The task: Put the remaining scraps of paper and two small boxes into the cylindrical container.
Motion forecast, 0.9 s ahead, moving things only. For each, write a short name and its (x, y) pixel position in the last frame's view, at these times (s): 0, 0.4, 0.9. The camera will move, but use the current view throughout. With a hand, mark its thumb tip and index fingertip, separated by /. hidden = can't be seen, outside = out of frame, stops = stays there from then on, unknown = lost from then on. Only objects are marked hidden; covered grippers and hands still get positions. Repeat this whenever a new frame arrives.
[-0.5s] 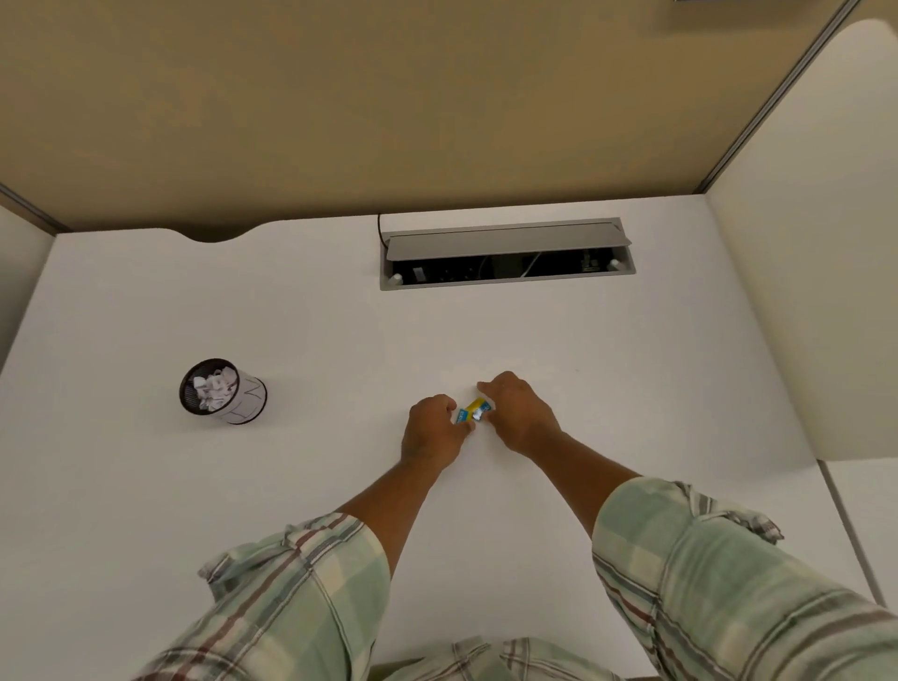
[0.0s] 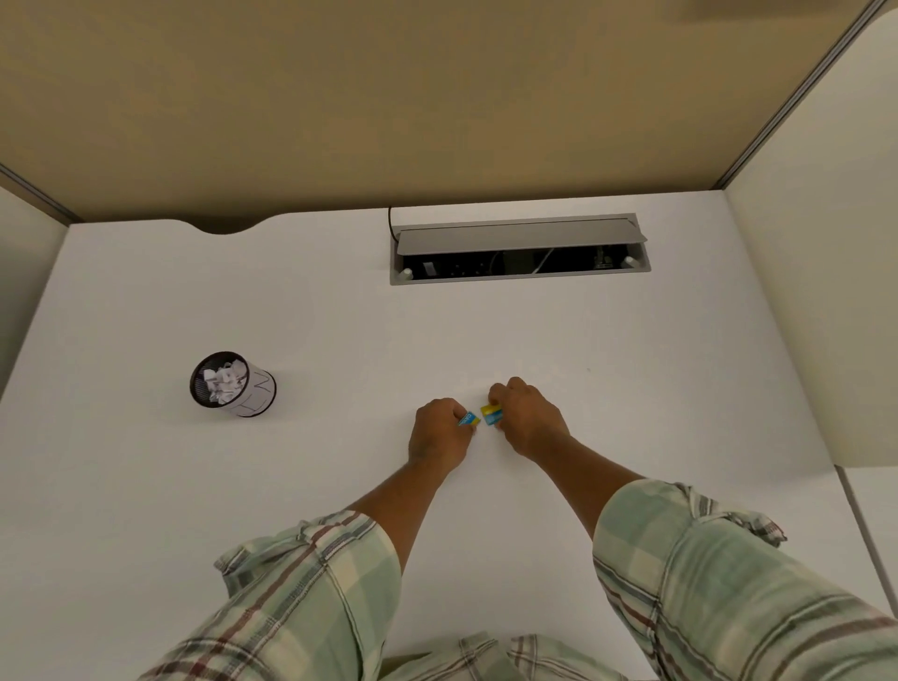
small blue and yellow box: (469, 420) (442, 450) (322, 455)
small yellow and blue box: (492, 414) (484, 437) (377, 452)
left hand: (473, 422)/(466, 419) (442, 455)/(438, 453) (317, 458)/(314, 458)
right hand: (506, 421)/(500, 408) (496, 438)/(492, 442) (385, 450)/(379, 453)

